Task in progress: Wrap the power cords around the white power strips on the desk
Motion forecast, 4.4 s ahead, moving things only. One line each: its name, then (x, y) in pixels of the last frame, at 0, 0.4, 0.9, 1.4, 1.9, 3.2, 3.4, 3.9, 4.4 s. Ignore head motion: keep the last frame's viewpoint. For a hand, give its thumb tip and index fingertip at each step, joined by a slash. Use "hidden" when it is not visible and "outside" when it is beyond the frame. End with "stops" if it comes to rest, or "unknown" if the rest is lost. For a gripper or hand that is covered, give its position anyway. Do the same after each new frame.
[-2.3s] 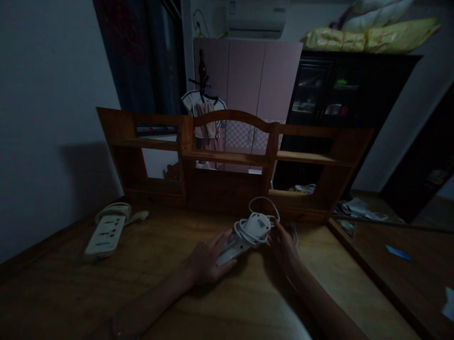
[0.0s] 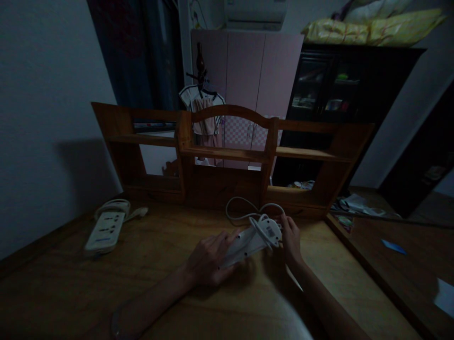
white power strip with blue sockets and cord: (246, 243) (246, 242) (238, 238) (242, 244) (237, 238) (211, 212) (215, 215) (211, 232) (217, 257)
left hand: (236, 266)/(240, 231) (237, 263)/(240, 231) (235, 255)/(236, 225) (237, 265)/(240, 232) (235, 256)/(236, 227) (206, 216)/(216, 215) (211, 221)/(219, 220) (213, 224)/(225, 227) (215, 253)/(228, 260)
right hand: (283, 216)/(277, 220) (285, 216)/(287, 212) (256, 232)/(255, 227) (271, 221)/(268, 215) (267, 226)/(261, 214) (265, 230)/(263, 222) (263, 232)/(260, 224) (250, 240)/(241, 231) (245, 244)/(237, 239)

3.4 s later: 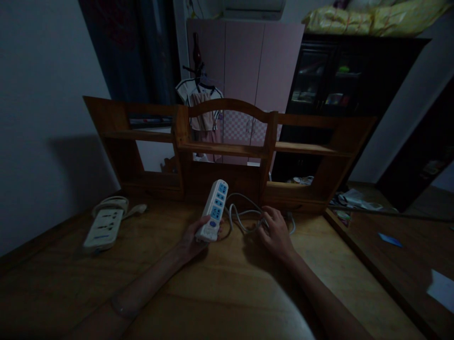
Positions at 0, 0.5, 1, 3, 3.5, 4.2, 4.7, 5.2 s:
white power strip with blue sockets and cord: (214, 211) (210, 228) (216, 252) (211, 254) (211, 279) (215, 256) (217, 274) (214, 254)
left hand: (210, 217)/(218, 216) (212, 220)/(224, 223) (214, 249)/(228, 255) (215, 233)/(227, 247) (218, 274)/(231, 278) (220, 228)/(236, 240) (225, 240)/(242, 265) (227, 235)/(235, 246)
right hand: (262, 227)/(259, 219) (249, 235)/(240, 226) (244, 239)/(236, 234) (263, 226)/(254, 218) (257, 230)/(247, 219) (262, 224)/(256, 214) (258, 226)/(251, 218) (250, 230)/(249, 231)

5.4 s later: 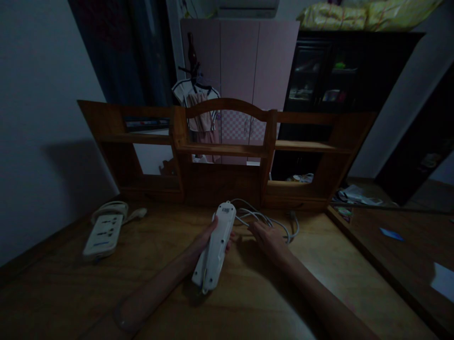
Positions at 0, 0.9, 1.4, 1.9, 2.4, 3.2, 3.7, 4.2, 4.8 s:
white power strip with blue sockets and cord: (216, 246) (216, 261) (215, 246) (200, 231) (201, 228) (231, 262) (218, 241) (210, 231) (202, 211)
right hand: (253, 231)/(251, 232) (259, 225)/(257, 225) (252, 232)/(249, 233) (247, 242)/(240, 237) (249, 236)/(253, 238) (251, 242)/(258, 237) (248, 232)/(244, 234) (253, 228)/(253, 230) (255, 252)/(253, 243)

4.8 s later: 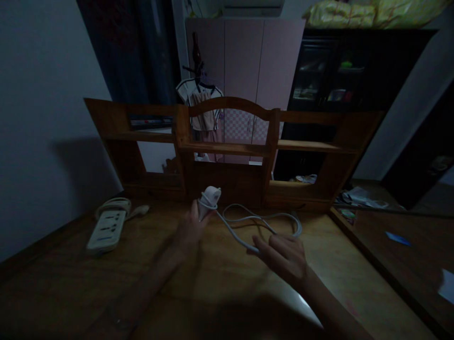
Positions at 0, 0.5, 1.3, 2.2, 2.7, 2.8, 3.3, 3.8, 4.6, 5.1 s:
white power strip with blue sockets and cord: (204, 209) (230, 248) (226, 221) (220, 214) (213, 227) (215, 229) (230, 239) (238, 258) (209, 208) (214, 211)
left hand: (212, 212)/(202, 202) (237, 251)/(247, 238) (236, 232)/(227, 219) (228, 225)/(222, 208) (220, 215)/(221, 222) (225, 220)/(223, 222) (233, 247)/(234, 230) (236, 256)/(246, 248) (220, 217)/(209, 203) (219, 220)/(210, 200)
right hand: (255, 251)/(253, 242) (257, 249)/(253, 240) (246, 232)/(245, 236) (249, 237)/(252, 239) (241, 253)/(247, 257) (243, 251)/(249, 254) (245, 251)/(251, 253) (257, 246)/(260, 237) (250, 236)/(245, 228) (249, 242)/(247, 242)

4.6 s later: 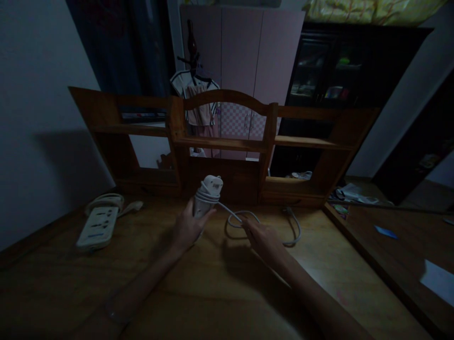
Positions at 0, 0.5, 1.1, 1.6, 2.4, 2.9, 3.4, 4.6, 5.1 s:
white power strip with blue sockets and cord: (204, 204) (209, 206) (228, 232) (239, 264) (211, 216) (193, 208) (198, 213) (211, 223) (222, 222)
left hand: (216, 212)/(204, 198) (214, 216)/(206, 195) (225, 237)/(236, 220) (232, 260)/(241, 254) (220, 215)/(217, 211) (200, 204)/(202, 204) (205, 208)/(207, 209) (220, 218)/(221, 222) (227, 233)/(224, 210)
right hand: (245, 231)/(240, 223) (244, 237)/(242, 237) (243, 241)/(249, 238) (251, 239)/(256, 237) (247, 231)/(241, 227) (240, 266)/(239, 252) (280, 213)/(279, 213) (247, 232)/(244, 231) (242, 240)/(242, 242)

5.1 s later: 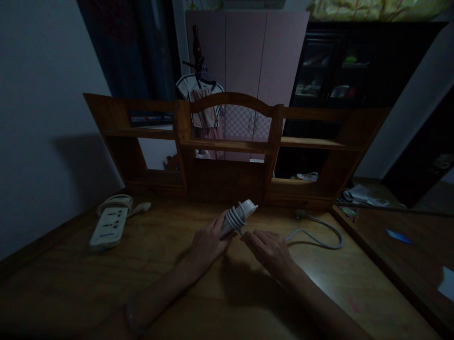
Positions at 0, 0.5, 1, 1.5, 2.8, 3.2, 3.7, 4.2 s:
white power strip with blue sockets and cord: (229, 224) (237, 240) (250, 272) (218, 219) (248, 247) (265, 279) (234, 221) (224, 220)
left hand: (234, 234)/(231, 212) (238, 250)/(238, 237) (242, 267)/(250, 259) (229, 221)/(222, 214) (252, 266)/(248, 243) (253, 275)/(250, 266) (240, 238)/(229, 218) (228, 217)/(227, 224)
right hand: (249, 242)/(249, 244) (249, 250)/(256, 249) (255, 247)/(262, 250) (249, 237)/(243, 231) (263, 240)/(272, 240) (259, 236)/(273, 238) (255, 229)/(258, 240) (262, 227)/(270, 229)

